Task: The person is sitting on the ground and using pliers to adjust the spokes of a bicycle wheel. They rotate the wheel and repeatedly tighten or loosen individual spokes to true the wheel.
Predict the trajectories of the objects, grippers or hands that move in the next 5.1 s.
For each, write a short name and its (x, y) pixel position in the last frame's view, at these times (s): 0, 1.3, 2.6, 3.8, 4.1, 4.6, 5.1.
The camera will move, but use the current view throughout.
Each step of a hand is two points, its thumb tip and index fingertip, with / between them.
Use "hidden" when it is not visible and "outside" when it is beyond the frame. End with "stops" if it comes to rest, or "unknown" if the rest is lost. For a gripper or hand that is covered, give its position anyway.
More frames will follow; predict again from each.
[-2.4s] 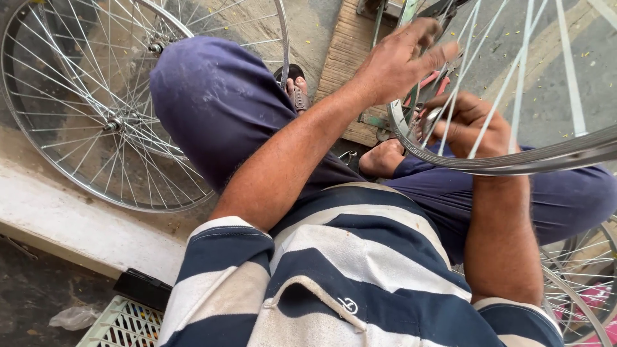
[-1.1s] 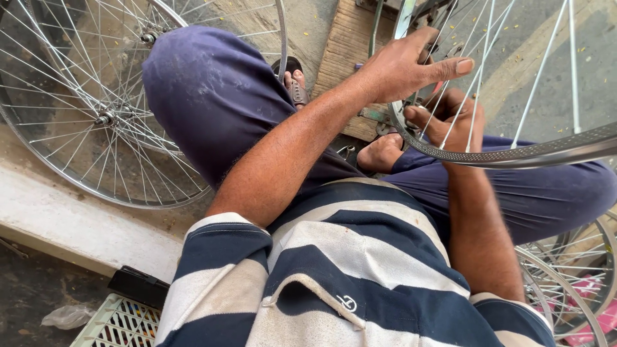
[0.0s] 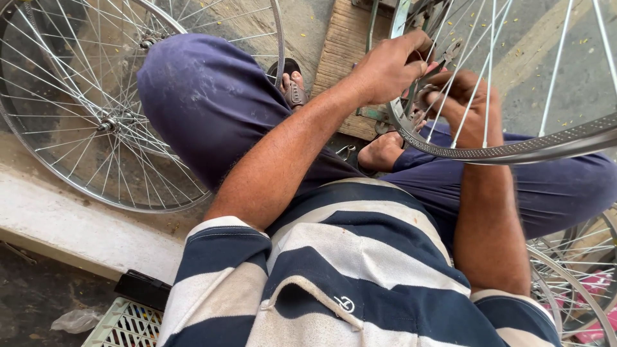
silver spoked bicycle wheel: (506, 75) (503, 76) (504, 81) (504, 97) (513, 109) (466, 121) (496, 118)
small round metal spoke key: (427, 97) (411, 103) (412, 105) hidden hidden hidden hidden
left hand: (429, 64)/(428, 50) (413, 116)/(410, 94) (434, 85)/(422, 37) (451, 99)/(437, 89) (448, 190)/(445, 167) (381, 162)/(386, 145) (430, 185)/(427, 155)
right hand: (430, 95)/(431, 79) (425, 108)/(425, 94) (411, 103)/(407, 95) (393, 111)/(396, 91) (430, 88)/(430, 81) (440, 88)/(440, 88) (439, 82)/(440, 81)

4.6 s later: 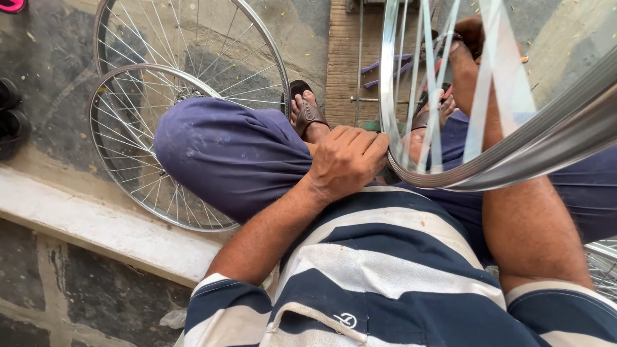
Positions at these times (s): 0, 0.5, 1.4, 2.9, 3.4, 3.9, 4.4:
silver spoked bicycle wheel: (482, 82) (484, 86) (479, 86) (479, 87) (479, 87) (472, 79) (509, 25)
left hand: (385, 154)/(384, 136) (415, 184)/(401, 152) (384, 150)/(383, 131) (386, 150)/(383, 128) (389, 151)/(386, 132) (390, 158)/(386, 129) (419, 10)/outside
right hand: (458, 38)/(457, 40) (449, 36)/(450, 34) (434, 80)/(430, 73) (420, 96)/(422, 96) (418, 90)/(415, 90) (433, 69)/(428, 65) (412, 70)/(410, 48)

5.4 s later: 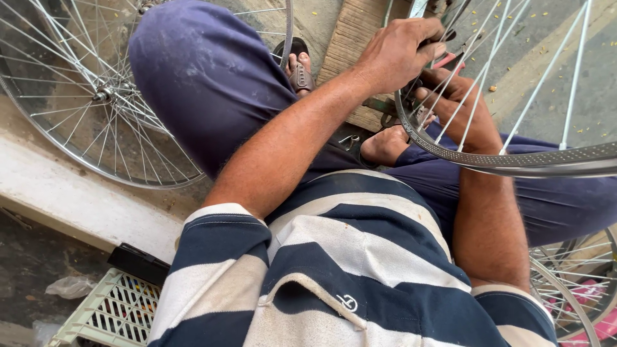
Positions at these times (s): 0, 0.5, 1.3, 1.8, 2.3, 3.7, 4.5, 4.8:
silver spoked bicycle wheel: (511, 82) (523, 73) (548, 59) (546, 63) outside (571, 29) (569, 29) (562, 36)
small round metal spoke key: (415, 94) hidden hidden hidden hidden (481, 55) (479, 64) (474, 54)
left hand: (442, 52)/(434, 45) (429, 80)/(419, 59) (438, 114)/(445, 109) (462, 77)/(447, 50) (471, 51)/(458, 19) (488, 24)/(458, 22) (485, 27)/(459, 28) (484, 27)/(462, 12)
right hand: (415, 94)/(410, 75) (403, 120)/(420, 103) (438, 153)/(453, 143) (495, 42)/(502, 34) (413, 70)/(416, 39) (493, 50)/(497, 38) (477, 62)/(479, 45) (467, 63)/(471, 50)

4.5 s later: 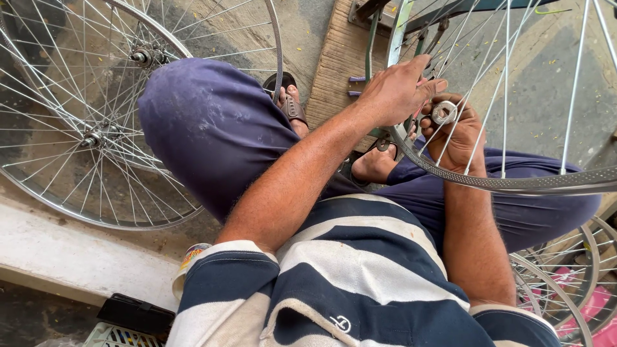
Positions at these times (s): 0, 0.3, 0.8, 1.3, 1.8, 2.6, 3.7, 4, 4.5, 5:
silver spoked bicycle wheel: (511, 87) (506, 91) (500, 95) (495, 100) (495, 102) (503, 99) (502, 81) (506, 69) (504, 79) (538, 35)
small round metal spoke key: (443, 113) (438, 103) (409, 118) (406, 123) (404, 122) (402, 121) (402, 110) (408, 109) (419, 109) hidden
left hand: (445, 84)/(423, 80) (444, 83)/(424, 67) (443, 82)/(426, 67) (443, 84)/(425, 56) (445, 88)/(426, 57) (445, 82)/(428, 62) (406, 121)/(394, 101) (409, 109)/(394, 93) (431, 93)/(415, 87) (418, 97)/(409, 77)
right hand: (442, 112)/(441, 97) (433, 111)/(435, 100) (415, 108)/(411, 97) (411, 116)/(412, 103) (399, 116)/(408, 105) (404, 129)/(405, 105) (404, 129)/(411, 104) (398, 129)/(400, 103) (420, 111)/(422, 94) (394, 125)/(394, 105)

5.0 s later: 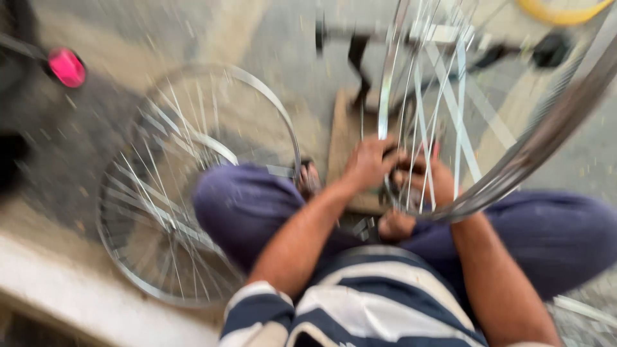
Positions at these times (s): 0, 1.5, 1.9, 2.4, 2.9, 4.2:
silver spoked bicycle wheel: (482, 87) (458, 139) (462, 168) (478, 158) (456, 174) (469, 148)
left hand: (404, 152)/(395, 140) (395, 216)/(398, 202) (389, 226)/(389, 206) (449, 248)/(435, 214) (384, 221)/(386, 202) (407, 131)/(409, 122)
right hand: (397, 179)/(395, 163) (428, 151)/(427, 149) (421, 146)/(423, 149) (422, 149)/(425, 151) (423, 150)/(425, 146) (412, 158)/(412, 149)

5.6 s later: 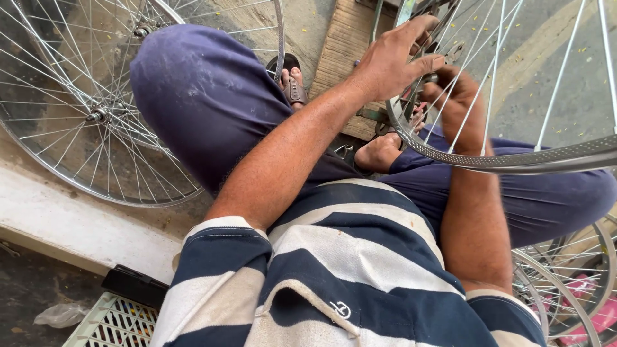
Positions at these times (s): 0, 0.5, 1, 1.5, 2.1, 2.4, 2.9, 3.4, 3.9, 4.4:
silver spoked bicycle wheel: (511, 77) (507, 85) (502, 86) (500, 89) (504, 92) (500, 96) (497, 93) (501, 91) (501, 89) (499, 107)
small round metal spoke key: (429, 80) (408, 104) (409, 107) (414, 115) (415, 105) (409, 103) (412, 112) (409, 102) (416, 122) (418, 110)
left hand: (441, 61)/(433, 20) (444, 59)/(437, 15) (451, 58)/(441, 19) (458, 64)/(445, 31) (458, 67)/(444, 37) (461, 73)/(445, 41) (473, 77)/(455, 48) (466, 73)/(452, 40) (479, 72)/(455, 52) (448, 64)/(434, 20)
right hand: (425, 90)/(426, 73) (414, 109)/(413, 93) (405, 111)/(410, 87) (414, 128)/(413, 100) (426, 108)/(423, 92) (416, 99)/(416, 90) (423, 118)/(417, 98) (397, 101)/(414, 84) (418, 131)/(410, 111) (427, 115)/(422, 100)

